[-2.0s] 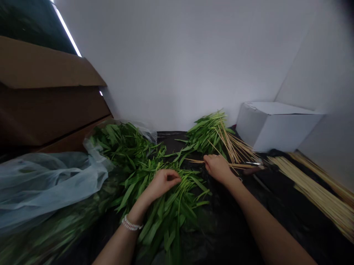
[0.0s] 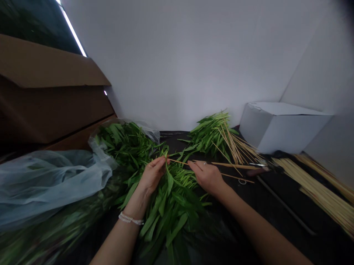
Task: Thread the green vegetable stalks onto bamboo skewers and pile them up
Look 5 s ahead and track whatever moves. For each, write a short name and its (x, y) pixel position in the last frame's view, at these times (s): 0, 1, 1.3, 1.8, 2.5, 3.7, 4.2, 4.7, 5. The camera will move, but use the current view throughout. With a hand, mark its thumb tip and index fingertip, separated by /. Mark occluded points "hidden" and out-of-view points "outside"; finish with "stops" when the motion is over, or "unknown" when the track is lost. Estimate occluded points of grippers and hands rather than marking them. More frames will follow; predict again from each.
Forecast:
bamboo skewer: (209, 170) (209, 172) (209, 172) (209, 173) (206, 176) (214, 157) (212, 159) (207, 166) (206, 170)
leafy green vegetable stalk: (173, 184) (174, 184) (174, 184) (174, 185) (177, 188) (190, 173) (189, 175) (183, 180) (178, 184)
left hand: (167, 159)/(167, 157) (169, 160)/(168, 158) (169, 160)/(169, 159) (170, 162)/(170, 161) (178, 167)/(177, 167) (183, 183)/(183, 187) (170, 161)/(169, 162) (166, 157)/(164, 158) (168, 159)/(167, 155)
right hand: (197, 169)/(189, 162) (196, 169)/(188, 163) (195, 169)/(188, 163) (194, 171)/(187, 164) (192, 173)/(185, 166) (210, 154)/(205, 151) (206, 158)/(201, 153) (199, 165)/(193, 159) (197, 168)/(189, 162)

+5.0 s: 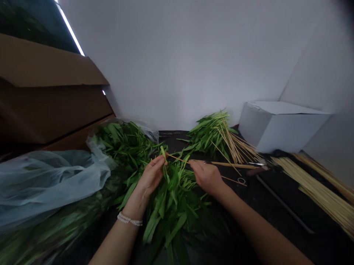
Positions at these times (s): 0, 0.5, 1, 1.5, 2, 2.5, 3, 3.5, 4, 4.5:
bamboo skewer: (205, 169) (206, 171) (207, 172) (207, 173) (205, 174) (206, 174) (215, 154) (215, 155) (207, 165) (206, 170)
leafy green vegetable stalk: (177, 184) (177, 186) (176, 188) (177, 188) (177, 189) (178, 188) (194, 164) (193, 166) (183, 179) (180, 183)
leafy green vegetable stalk: (168, 182) (167, 182) (166, 182) (167, 183) (167, 184) (172, 184) (187, 159) (183, 164) (171, 181) (168, 188)
left hand: (167, 159)/(166, 155) (167, 159)/(167, 156) (167, 159)/(167, 159) (169, 161)/(169, 160) (171, 162)/(171, 162) (178, 165)/(179, 163) (184, 180)/(183, 181) (183, 183)/(183, 182) (168, 159)/(167, 157) (168, 160)/(167, 156)
right hand: (196, 168)/(188, 162) (196, 169)/(188, 162) (195, 170)/(188, 163) (195, 171)/(187, 164) (194, 172)/(186, 166) (194, 169)/(188, 163) (212, 152)/(209, 149) (211, 153)/(207, 150) (198, 164)/(193, 160) (197, 169)/(188, 163)

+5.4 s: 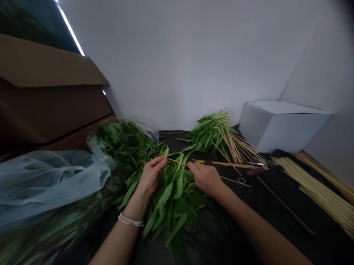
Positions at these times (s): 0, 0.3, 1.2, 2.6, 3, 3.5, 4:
bamboo skewer: (207, 172) (207, 174) (205, 175) (216, 154) (224, 146) (230, 143) (208, 169)
leafy green vegetable stalk: (179, 186) (179, 188) (179, 189) (194, 165) (201, 162) (209, 157) (181, 188)
leafy green vegetable stalk: (167, 191) (167, 193) (166, 195) (187, 163) (191, 164) (196, 160) (175, 188)
leafy green vegetable stalk: (160, 180) (161, 180) (165, 183) (186, 153) (190, 153) (201, 147) (167, 188)
leafy green vegetable stalk: hidden hidden hidden hidden (163, 178) (162, 180) (156, 181)
left hand: (169, 161)/(166, 157) (170, 162)/(167, 158) (174, 165)/(172, 165) (179, 185)/(180, 184) (163, 158)/(161, 158) (168, 161)/(167, 158) (164, 159)/(165, 157)
right hand: (196, 171)/(187, 165) (194, 172)/(187, 165) (194, 174)/(186, 167) (212, 152)/(209, 148) (217, 152)/(214, 147) (228, 149)/(224, 145) (196, 167)/(190, 164)

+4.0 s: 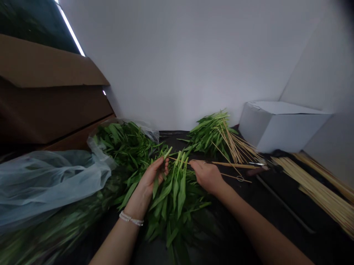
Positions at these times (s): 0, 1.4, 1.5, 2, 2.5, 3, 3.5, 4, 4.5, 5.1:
bamboo skewer: (208, 169) (209, 171) (209, 171) (209, 171) (209, 172) (209, 173) (207, 174) (198, 163) (207, 147) (231, 136)
leafy green vegetable stalk: (182, 188) (180, 190) (180, 190) (180, 190) (179, 190) (178, 191) (177, 191) (170, 183) (167, 150) (214, 125)
leafy green vegetable stalk: (175, 188) (174, 189) (174, 189) (174, 189) (174, 190) (173, 191) (172, 190) (166, 183) (161, 150) (209, 122)
leafy green vegetable stalk: (168, 188) (167, 189) (167, 189) (166, 188) (166, 189) (167, 190) (166, 190) (162, 182) (157, 148) (207, 119)
leafy green vegetable stalk: (157, 181) (159, 183) (159, 183) (158, 183) (158, 184) (159, 185) (162, 186) (158, 181) (155, 148) (205, 117)
left hand: (165, 159)/(166, 157) (169, 159)/(171, 158) (169, 159)/(170, 158) (169, 160)/(167, 157) (170, 161)/(168, 158) (172, 163)/(171, 160) (174, 164)/(173, 163) (166, 157)/(167, 157) (169, 160)/(165, 153) (172, 161)/(171, 153)
right hand: (197, 167)/(190, 164) (195, 169)/(188, 164) (195, 169)/(189, 163) (195, 170)/(189, 163) (195, 171)/(188, 164) (194, 171)/(187, 165) (194, 171)/(187, 165) (197, 166)/(190, 160) (211, 151)/(212, 153) (237, 150)/(233, 136)

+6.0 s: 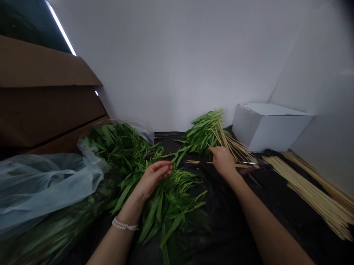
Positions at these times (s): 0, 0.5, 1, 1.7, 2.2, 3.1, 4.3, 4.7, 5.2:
bamboo skewer: (217, 163) (214, 163) (203, 156) (205, 158) (205, 157) (200, 167) (200, 170) (197, 174) (196, 172)
leafy green vegetable stalk: hidden hidden hidden hidden (155, 180) (153, 180) (158, 189) (164, 191) (170, 188)
left hand: (170, 167)/(171, 163) (176, 182)/(177, 181) (165, 179)/(177, 171) (176, 185)/(176, 185) (154, 157)/(155, 156) (159, 159)/(159, 156) (164, 163)/(163, 160) (172, 168)/(171, 166) (170, 166)/(172, 164)
right hand: (217, 155)/(211, 151) (212, 161)/(210, 163) (202, 159)/(194, 153) (199, 159)/(194, 152) (199, 157)/(195, 150) (193, 166)/(184, 159) (190, 169)/(182, 163) (187, 172)/(181, 166) (187, 170)/(182, 165)

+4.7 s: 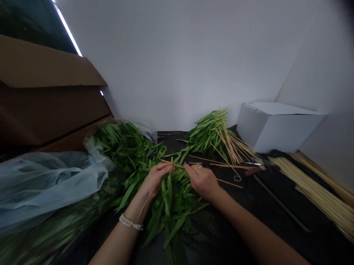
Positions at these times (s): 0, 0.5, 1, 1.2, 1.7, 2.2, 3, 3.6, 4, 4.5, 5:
bamboo skewer: (201, 174) (200, 172) (208, 159) (209, 158) (211, 156) (212, 156) (204, 168) (204, 169) (203, 169) (203, 171) (203, 172)
leafy green vegetable stalk: (167, 190) (173, 187) (205, 185) (195, 180) (200, 178) (200, 178) (176, 185) (176, 187) (176, 187) (175, 188) (174, 190)
leafy green vegetable stalk: hidden hidden hidden hidden hidden (180, 161) (163, 180) (163, 182) stops
left hand: (175, 167)/(174, 166) (174, 165)/(175, 164) (176, 174)/(175, 165) (170, 179)/(176, 166) (169, 175)/(176, 176) (174, 167)/(175, 165) (163, 159)/(165, 154) (164, 159)/(164, 156) (163, 159)/(163, 156) (165, 161)/(163, 157) (166, 163)/(164, 160)
right hand: (190, 172)/(184, 165) (190, 170)/(185, 165) (204, 158)/(198, 155) (206, 157)/(200, 154) (207, 156)/(202, 152) (207, 156)/(202, 153) (194, 168)/(187, 162) (194, 169)/(186, 162) (194, 169)/(187, 162) (193, 170)/(186, 163) (193, 171)/(186, 164)

